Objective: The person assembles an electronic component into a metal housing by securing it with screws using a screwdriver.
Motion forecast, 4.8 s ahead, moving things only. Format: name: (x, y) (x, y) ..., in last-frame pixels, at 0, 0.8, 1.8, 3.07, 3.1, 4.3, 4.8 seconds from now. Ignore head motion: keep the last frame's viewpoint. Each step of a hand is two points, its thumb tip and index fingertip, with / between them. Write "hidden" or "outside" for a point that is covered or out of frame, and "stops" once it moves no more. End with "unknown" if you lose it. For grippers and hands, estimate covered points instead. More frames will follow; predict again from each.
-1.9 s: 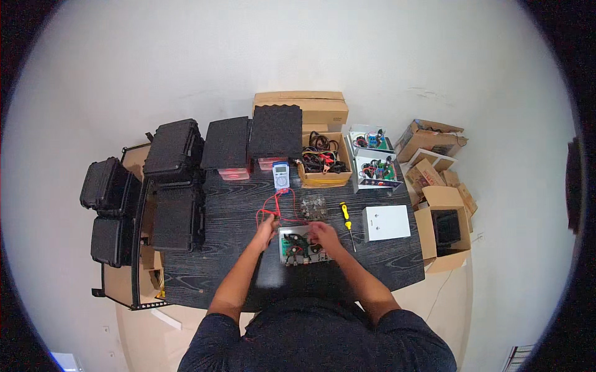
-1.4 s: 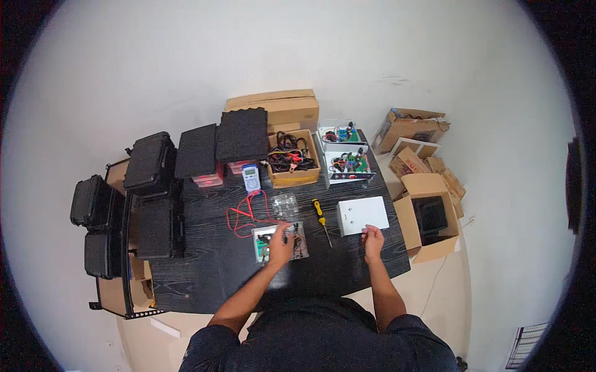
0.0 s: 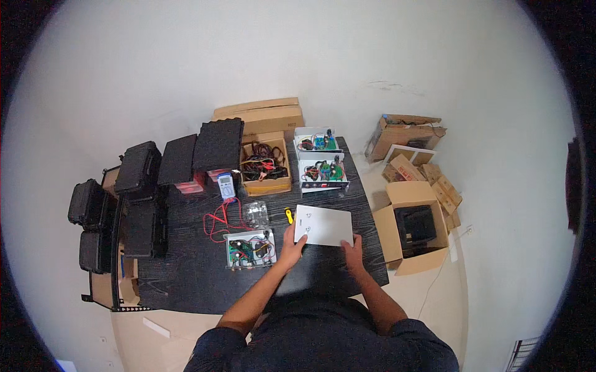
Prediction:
white metal housing cover: (323, 226) (239, 227) (240, 234) (247, 234) (247, 234) (248, 242) (247, 240)
left hand: (306, 237)/(294, 222) (231, 245)/(217, 227) (225, 244)/(222, 228) (231, 242)/(226, 229) (231, 243)/(225, 229) (233, 251)/(228, 233) (233, 251)/(223, 232)
right hand: (342, 241)/(349, 234) (279, 235)/(280, 226) (278, 245)/(278, 229) (276, 237)/(276, 226) (276, 236)/(275, 226) (273, 246)/(276, 230) (276, 247)/(275, 228)

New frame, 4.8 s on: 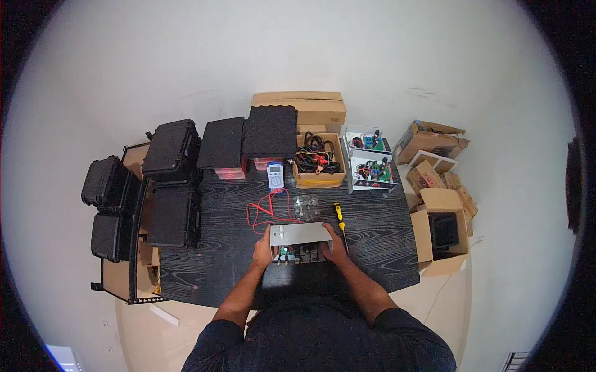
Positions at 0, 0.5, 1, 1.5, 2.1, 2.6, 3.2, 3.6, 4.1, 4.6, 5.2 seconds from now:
metal chassis with circuit board: (299, 251) (299, 251) (299, 251) (299, 251) (299, 251) (298, 257) (300, 261) (300, 263) stops
left hand: (275, 243)/(267, 223) (275, 240)/(271, 221) (276, 239)/(272, 221) (277, 241)/(272, 223) (274, 239)/(273, 222) (274, 242)/(270, 221) (276, 244)/(274, 225) (274, 249)/(270, 228) (274, 253)/(271, 227) (271, 263)/(274, 245) (275, 261)/(273, 260)
right hand: (322, 242)/(325, 223) (324, 241)/(324, 223) (324, 236)/(325, 224) (327, 233)/(325, 224) (325, 240)/(324, 225) (322, 246)/(324, 228) (322, 248)/(327, 233) (325, 246)/(325, 230) (324, 250)/(329, 227) (329, 259)/(325, 244) (325, 260)/(324, 247)

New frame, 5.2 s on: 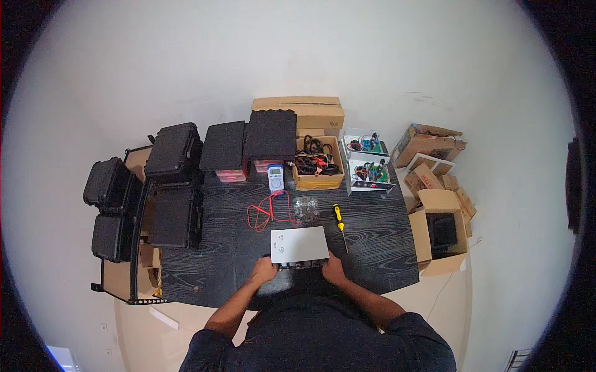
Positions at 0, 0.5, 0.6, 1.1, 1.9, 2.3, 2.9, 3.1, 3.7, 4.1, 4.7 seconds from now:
left hand: (276, 262)/(273, 261) (275, 255)/(269, 258) (274, 255)/(268, 258) (269, 261)/(266, 241) (275, 251)/(271, 229) (273, 251)/(272, 229) (270, 257)/(270, 232) (267, 259)/(269, 235) (273, 271)/(281, 231) (275, 272)/(279, 233) (276, 270)/(276, 229)
right hand: (325, 260)/(323, 248) (325, 260)/(328, 242) (326, 257)/(328, 236) (321, 247)/(324, 228) (324, 250)/(326, 230) (324, 251)/(327, 229) (330, 260)/(328, 238) (327, 262)/(326, 239) (322, 272)/(317, 232) (322, 271)/(318, 234) (297, 261)/(298, 233)

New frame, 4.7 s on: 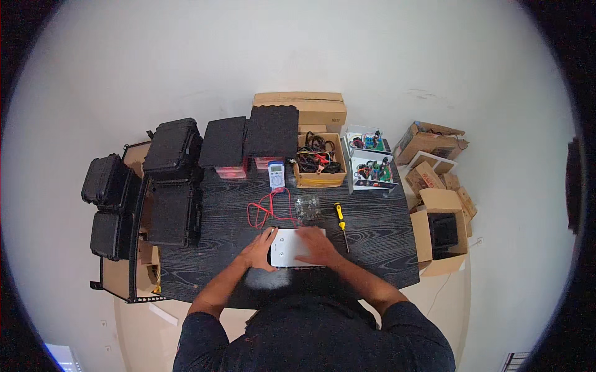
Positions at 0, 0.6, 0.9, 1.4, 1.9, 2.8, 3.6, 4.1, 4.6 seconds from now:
left hand: (275, 270)/(275, 228) (278, 268)/(275, 227) (278, 269)/(275, 227) (278, 268)/(277, 229) (280, 259)/(273, 226) (273, 246)/(271, 226) (274, 251)/(272, 227) (263, 253)/(262, 235) (273, 263)/(272, 257)
right hand: (297, 261)/(297, 231) (280, 255)/(280, 231) (280, 254)/(280, 229) (324, 236)/(322, 224) (319, 254)/(320, 231) (323, 247)/(325, 229) (319, 252)/(325, 235) (321, 257)/(326, 235) (319, 266)/(328, 241)

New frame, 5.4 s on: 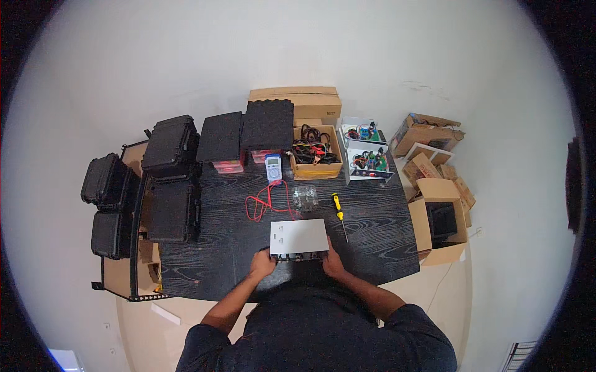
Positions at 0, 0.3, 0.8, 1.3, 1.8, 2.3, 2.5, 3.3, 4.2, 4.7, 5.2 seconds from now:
white metal housing cover: (299, 236) (298, 235) (298, 231) (298, 224) (298, 226) (300, 225) stops
left hand: (273, 257)/(272, 252) (275, 256)/(273, 253) (274, 249)/(267, 247) (272, 247)/(265, 243) (274, 237)/(269, 218) stops
right hand: (324, 253)/(329, 234) (325, 253)/(328, 234) (327, 245)/(328, 234) (322, 234)/(325, 216) (321, 229)/(324, 213) (322, 232)/(322, 216) (323, 233)/(323, 218) (321, 229)/(323, 219) (322, 230)/(322, 219) stops

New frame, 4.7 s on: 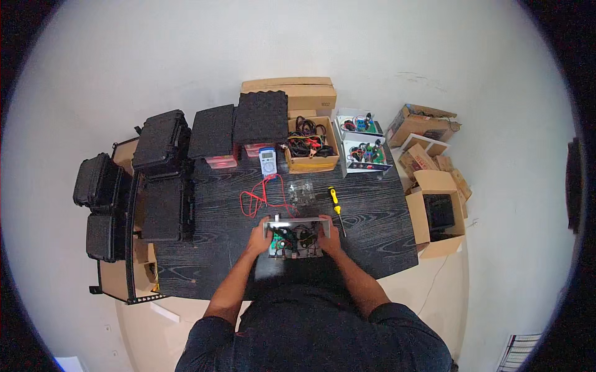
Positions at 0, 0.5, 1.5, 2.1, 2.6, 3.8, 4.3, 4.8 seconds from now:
white metal housing cover: (297, 222) (298, 224) (296, 229) (297, 230) (297, 229) (297, 219) (343, 228) (351, 231)
left hand: (269, 230)/(267, 215) (269, 233)/(268, 215) (264, 236)/(265, 228) (276, 254)/(272, 226) (270, 237)/(266, 214) (271, 226)/(263, 202) (312, 227)/(320, 206) (324, 222)/(327, 216)
right hand: (320, 227)/(322, 214) (320, 228)/(322, 216) (324, 232)/(322, 226) (322, 248)/(323, 226) (323, 256)/(321, 225) (320, 232)/(329, 207) (359, 220)/(356, 218) (366, 223)/(370, 216)

